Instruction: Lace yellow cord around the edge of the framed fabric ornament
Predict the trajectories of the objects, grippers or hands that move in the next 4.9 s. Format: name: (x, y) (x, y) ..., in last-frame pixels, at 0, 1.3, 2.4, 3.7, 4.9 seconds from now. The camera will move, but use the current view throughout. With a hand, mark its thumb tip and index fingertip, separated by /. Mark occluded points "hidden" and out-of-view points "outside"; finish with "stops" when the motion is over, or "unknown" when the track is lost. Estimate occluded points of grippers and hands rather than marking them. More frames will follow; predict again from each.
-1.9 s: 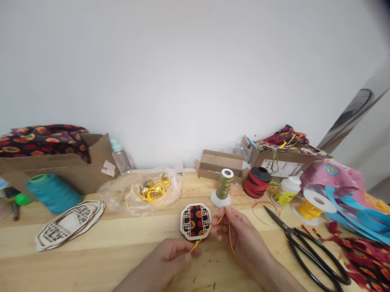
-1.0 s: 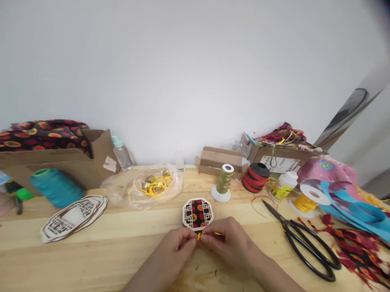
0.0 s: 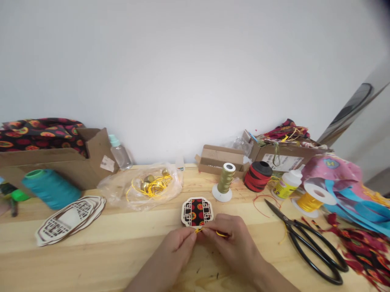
left hand: (200, 232)/(202, 248) (205, 236)/(212, 239) (205, 229)/(205, 240) (204, 232)/(214, 230) (201, 227)/(206, 246)

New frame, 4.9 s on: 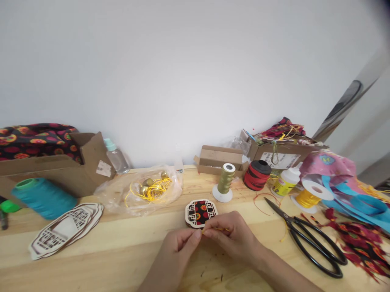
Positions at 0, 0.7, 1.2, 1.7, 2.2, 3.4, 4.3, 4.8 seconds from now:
yellow cord: (206, 230) (205, 231) (206, 229) (206, 232) (206, 229) (208, 225) (206, 251) (204, 252)
left hand: (204, 230)/(209, 249) (206, 234)/(214, 239) (204, 232)/(207, 249) (206, 230)/(214, 246) (206, 233)/(210, 250) (205, 231)/(205, 246) (204, 233)/(205, 243) unknown
right hand: (207, 230)/(204, 241) (207, 226)/(204, 236) (211, 223)/(209, 236) (207, 231)/(204, 241) (209, 225)/(206, 235) (217, 228)/(204, 225) (219, 271)/(199, 264) (222, 273)/(198, 278)

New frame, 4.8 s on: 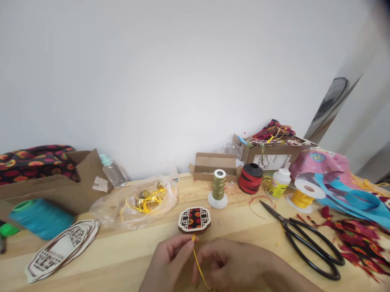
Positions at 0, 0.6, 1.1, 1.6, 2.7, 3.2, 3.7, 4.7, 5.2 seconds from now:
wood-framed fabric ornament: (194, 220) (195, 219) (193, 219) (192, 221) (192, 226) (193, 227) (195, 228) (193, 231) (192, 230)
yellow cord: (197, 261) (199, 253) (202, 230) (203, 233) (189, 249) (195, 257) (245, 264) (226, 257) (256, 241)
right hand: (215, 283)/(191, 289) (211, 270)/(200, 258) (211, 235)/(200, 233) (207, 238)/(195, 234) (195, 249)/(192, 256) (211, 245)/(208, 267) (337, 229)/(343, 210) (233, 256)/(232, 268) (196, 259)/(191, 264)

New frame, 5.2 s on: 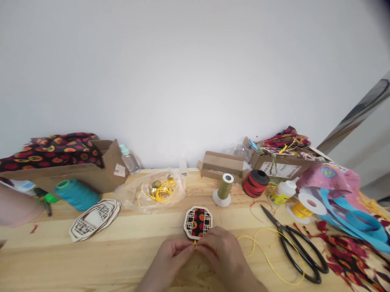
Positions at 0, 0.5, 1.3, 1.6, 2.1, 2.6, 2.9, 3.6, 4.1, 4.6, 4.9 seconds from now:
left hand: (197, 245)/(204, 248) (192, 245)/(199, 241) (201, 244)/(208, 246) (200, 246)/(206, 254) (199, 242)/(203, 258) (198, 243)/(202, 257) (197, 243)/(199, 260) (197, 243)/(198, 257) (199, 244)/(205, 253) (198, 242)/(202, 257) (202, 245)/(207, 262)
right hand: (200, 247)/(196, 250) (201, 240)/(198, 248) (203, 244)/(197, 250) (201, 246)/(195, 252) (202, 244)/(199, 255) (204, 242)/(203, 256) (204, 249)/(201, 263) (206, 248)/(201, 252) (204, 241)/(201, 247) (203, 242)/(200, 251) (204, 242)/(201, 250)

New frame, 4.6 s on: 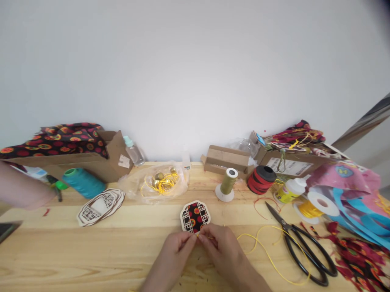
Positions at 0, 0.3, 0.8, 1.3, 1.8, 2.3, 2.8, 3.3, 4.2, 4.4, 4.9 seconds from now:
yellow cord: (256, 240) (257, 241) (256, 239) (256, 241) (254, 240) (249, 240) (246, 238) (248, 238) (250, 239) (250, 237) (250, 242)
left hand: (199, 235)/(202, 250) (202, 238)/(207, 255) (201, 235)/(208, 246) (196, 239)/(203, 239) (192, 243)/(200, 239) (190, 237)/(199, 234) (190, 235)/(199, 236) (192, 238)/(200, 237) unknown
right hand: (203, 236)/(200, 244) (204, 235)/(201, 243) (203, 233)/(201, 242) (201, 238)/(196, 241) (198, 240)/(192, 246) (196, 240)/(187, 233) (195, 241)/(190, 243) (197, 233)/(195, 244) (198, 232)/(196, 244) (198, 232)/(197, 239) (198, 233)/(194, 238)

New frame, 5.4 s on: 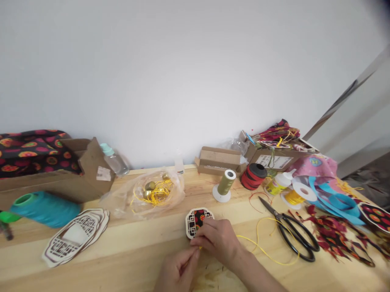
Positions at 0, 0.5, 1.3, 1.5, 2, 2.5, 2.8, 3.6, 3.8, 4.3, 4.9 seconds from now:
yellow cord: (256, 244) (258, 246) (256, 256) (256, 254) (259, 253) (260, 254) (258, 253) (237, 248) (229, 246) (213, 255) (216, 256)
left hand: (202, 252)/(206, 264) (202, 255)/(206, 271) (211, 249)/(217, 251) (211, 248)/(215, 252) (209, 243)/(208, 269) (208, 247)/(205, 237) (210, 249)/(203, 233) (210, 254)/(206, 254) (208, 256)/(204, 259) (205, 255)/(202, 260) (209, 258)/(206, 244)
right hand: (191, 239)/(196, 241) (191, 244)/(195, 246) (212, 247)/(202, 247) (209, 249)/(198, 246) (210, 247)/(205, 254) (215, 247)/(209, 252) (210, 245)/(205, 251) (320, 208)/(325, 204) (250, 228)/(250, 217) (222, 255)/(208, 257) (224, 255)/(214, 262)

